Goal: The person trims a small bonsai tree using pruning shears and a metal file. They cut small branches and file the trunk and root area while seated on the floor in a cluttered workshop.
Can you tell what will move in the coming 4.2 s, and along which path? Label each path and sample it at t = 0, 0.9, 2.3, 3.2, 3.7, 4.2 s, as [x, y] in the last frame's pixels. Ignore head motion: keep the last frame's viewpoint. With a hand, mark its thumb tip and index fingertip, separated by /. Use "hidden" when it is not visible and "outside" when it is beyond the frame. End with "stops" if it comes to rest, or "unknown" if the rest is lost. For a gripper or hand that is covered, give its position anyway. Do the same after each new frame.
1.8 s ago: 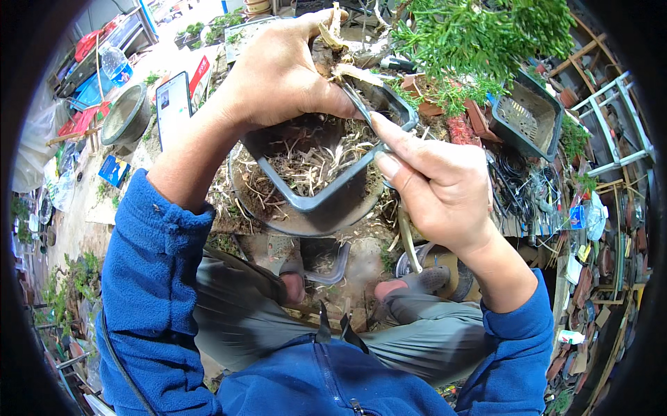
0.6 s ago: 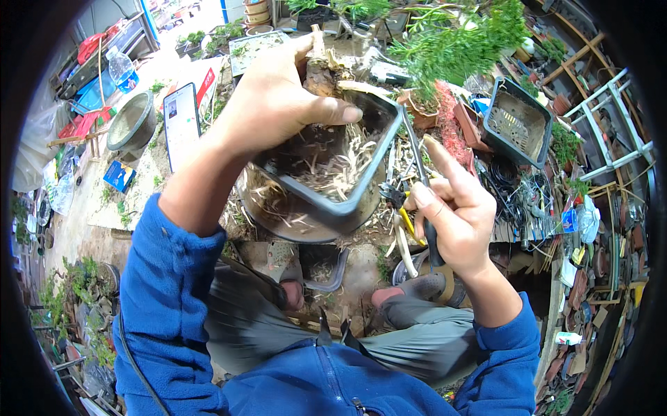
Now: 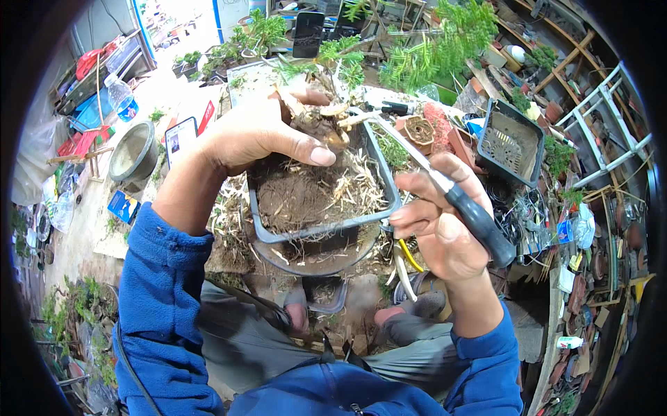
juniper bonsai in grey plastic pot: [321, 146] [315, 148] [335, 149] [335, 161] [338, 157] [351, 167]
black-handled metal carving file: [446, 187] [414, 174] [452, 198] [438, 200] [438, 200] hidden
yellow-handled pruning cutters: [407, 250] [407, 250] [407, 250] [398, 234] [420, 242] [423, 268]
left hand: [326, 158]/[328, 107] [342, 168]/[320, 121] [312, 179]/[322, 115] [327, 162]/[315, 133] [351, 171]/[320, 147] [351, 199]/[351, 131]
right hand: [451, 222]/[432, 147] [420, 190]/[411, 164] [448, 206]/[445, 198] [403, 248]/[402, 216] [409, 251]/[409, 233] [439, 289]/[410, 266]

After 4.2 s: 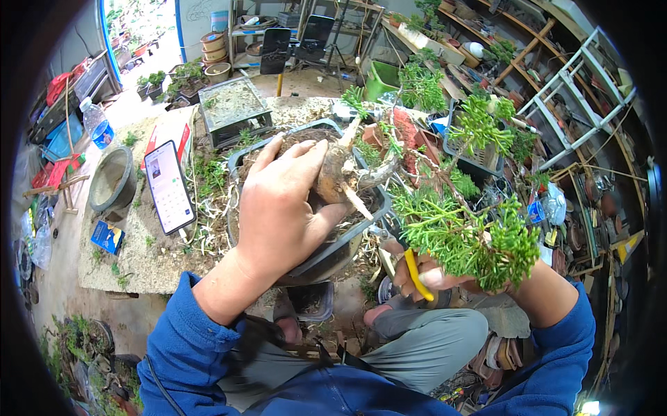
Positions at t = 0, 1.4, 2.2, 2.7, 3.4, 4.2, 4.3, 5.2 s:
juniper bonsai in grey plastic pot: [333, 179] [356, 203] [364, 215] [376, 227] [372, 226] [354, 205] [355, 205] [391, 233]
yellow-handled pruning cutters: [411, 260] [402, 281] [426, 260] [424, 283] [417, 279] [411, 246] [412, 247] [432, 275]
left hand: [336, 207]/[331, 146] [351, 229]/[354, 169] [355, 239]/[364, 184] [355, 248]/[374, 197] [346, 239]/[375, 199] [355, 222]/[360, 167] [355, 223]/[361, 168] [366, 240]/[387, 204]
right hand: [426, 277]/[396, 261] [426, 321]/[385, 277] [441, 282]/[407, 274] [419, 318]/[401, 288] [414, 305]/[419, 296] [420, 270]/[397, 260] [420, 268]/[398, 260] [424, 281]/[410, 275]

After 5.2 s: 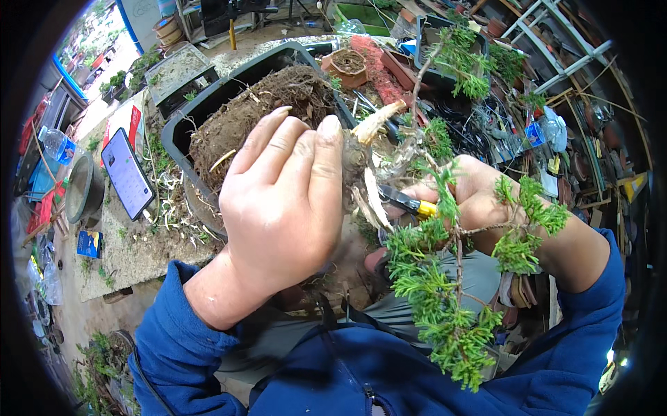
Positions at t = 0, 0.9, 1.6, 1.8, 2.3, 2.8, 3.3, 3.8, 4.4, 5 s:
juniper bonsai in grey plastic pot: [346, 156] [276, 117] [239, 122] [230, 122] [239, 122] [246, 119] [253, 108] [251, 109] [245, 120] [255, 113]
black-handled metal carving file: hidden hidden hidden hidden hidden [443, 175] [288, 190] [277, 183] [292, 180] [285, 185]
yellow-handled pruning cutters: [415, 206] [353, 147] [373, 189] [378, 186] [391, 178] stops
left hand: [319, 171]/[329, 119] [281, 137]/[260, 76] [221, 145]/[217, 108] [210, 146]/[202, 106] [224, 143]/[215, 112] [235, 125]/[232, 110] [234, 115]/[217, 66] [239, 111]/[214, 83] [219, 144]/[221, 132] [231, 116]/[212, 82]
right hand: [408, 215]/[389, 209] [355, 190]/[356, 188] [373, 202]/[367, 180] [378, 190]/[375, 174] [375, 139]/[379, 131] [443, 172]/[429, 179] [306, 198]/[262, 172] [285, 192]/[254, 150] [287, 208]/[269, 135] [281, 215]/[255, 149]

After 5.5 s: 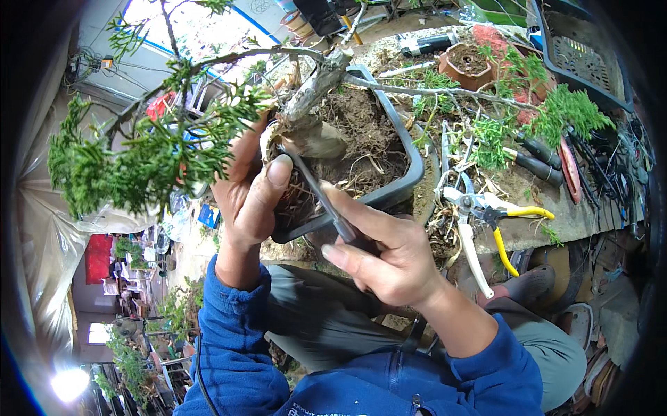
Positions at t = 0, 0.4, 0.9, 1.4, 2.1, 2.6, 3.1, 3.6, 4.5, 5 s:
juniper bonsai in grey plastic pot: [321, 140] [322, 136] [322, 138] [320, 139] [321, 141] [320, 141] [323, 140] [318, 136] [312, 132] [318, 124]
black-handled metal carving file: [344, 229] [332, 217] [336, 220] [341, 228] [328, 223] [338, 221] [328, 223] [344, 244] [442, 165] [463, 146]
left hand: [285, 166]/[265, 107] [294, 144]/[280, 114] [290, 127]/[294, 123] [283, 159]/[261, 99] [283, 141]/[282, 108] [300, 184]/[269, 102] [285, 139]/[287, 128] [282, 179]/[275, 116] [308, 158]/[265, 117] [305, 140]/[297, 99]
right hand: [341, 255]/[335, 184] [323, 237]/[329, 172] [328, 236]/[321, 162] [340, 257]/[320, 185] [319, 244]/[311, 169] [332, 256]/[318, 184] [318, 248]/[314, 167] [343, 283]/[306, 207] [459, 188]/[424, 113] [466, 157]/[470, 106]

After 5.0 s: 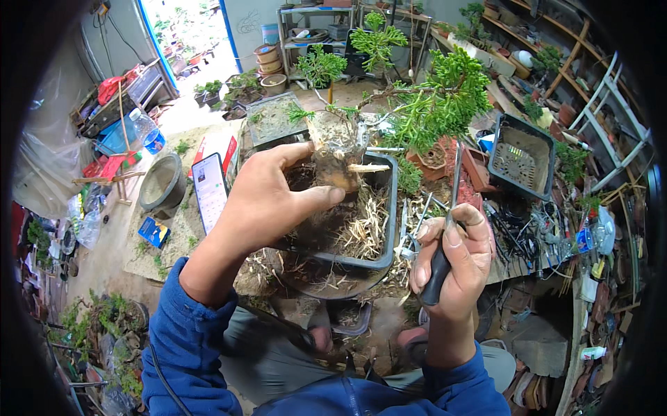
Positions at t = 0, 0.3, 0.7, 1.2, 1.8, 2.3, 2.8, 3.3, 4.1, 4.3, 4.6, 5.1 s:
juniper bonsai in grey plastic pot: [339, 182] [344, 180] [342, 183] [344, 186] [349, 189] [349, 190] [352, 188] [343, 183] stops
black-handled metal carving file: [449, 224] [426, 225] [414, 189] [383, 174] [427, 213] [387, 173] [448, 193] [395, 145] [424, 242] [415, 262] [396, 274] [408, 262]
left hand: [333, 193]/[318, 153] [363, 189]/[338, 151] [363, 199]/[339, 148] [362, 202]/[334, 149] [360, 202]/[335, 153] [366, 204]/[339, 153] [364, 199]/[337, 152] [357, 193]/[320, 150] [350, 183]/[324, 126] [344, 187]/[337, 139] [328, 193]/[336, 118] [342, 191]/[337, 141]
right hand: [452, 230]/[456, 202] [430, 212]/[419, 190] [418, 189]/[408, 193] [386, 178]/[401, 168] [424, 207]/[431, 204] [402, 180]/[394, 169] [423, 227]/[426, 208] [361, 154]/[368, 150] [411, 229]/[395, 236] [407, 244]/[386, 247] [403, 283]/[379, 255] [406, 274]/[384, 228]

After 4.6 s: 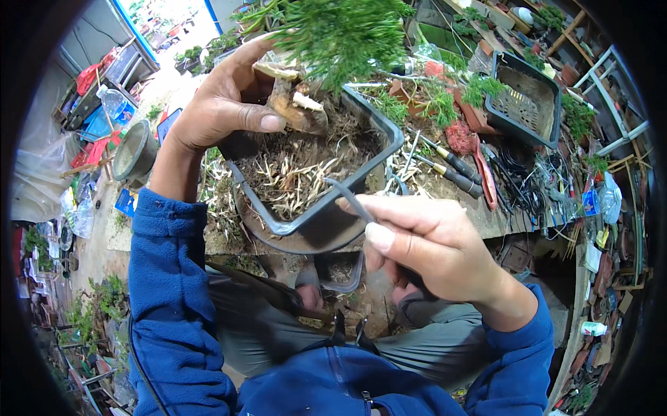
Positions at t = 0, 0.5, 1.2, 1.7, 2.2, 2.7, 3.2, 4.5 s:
juniper bonsai in grey plastic pot: [307, 123] [303, 119] [293, 135] [300, 128] [306, 127] [302, 126] [289, 120] [295, 143]
black-handled metal carving file: [370, 220] [381, 202] [376, 141] [380, 120] [366, 134] [365, 100] [416, 173] [440, 100]
left hand: [282, 125]/[294, 46] [297, 121]/[292, 67] [345, 95]/[330, 64] [329, 102]/[318, 73] [325, 105]/[310, 80] [327, 106]/[307, 82] [311, 100]/[264, 58] [316, 148]/[290, 113]
right hand: [378, 232]/[349, 197] [377, 218]/[350, 160] [351, 99]/[337, 140] [358, 87]/[349, 126] [346, 103]/[349, 143] [360, 106]/[357, 134] [398, 157]/[395, 150] [425, 69]/[417, 56]

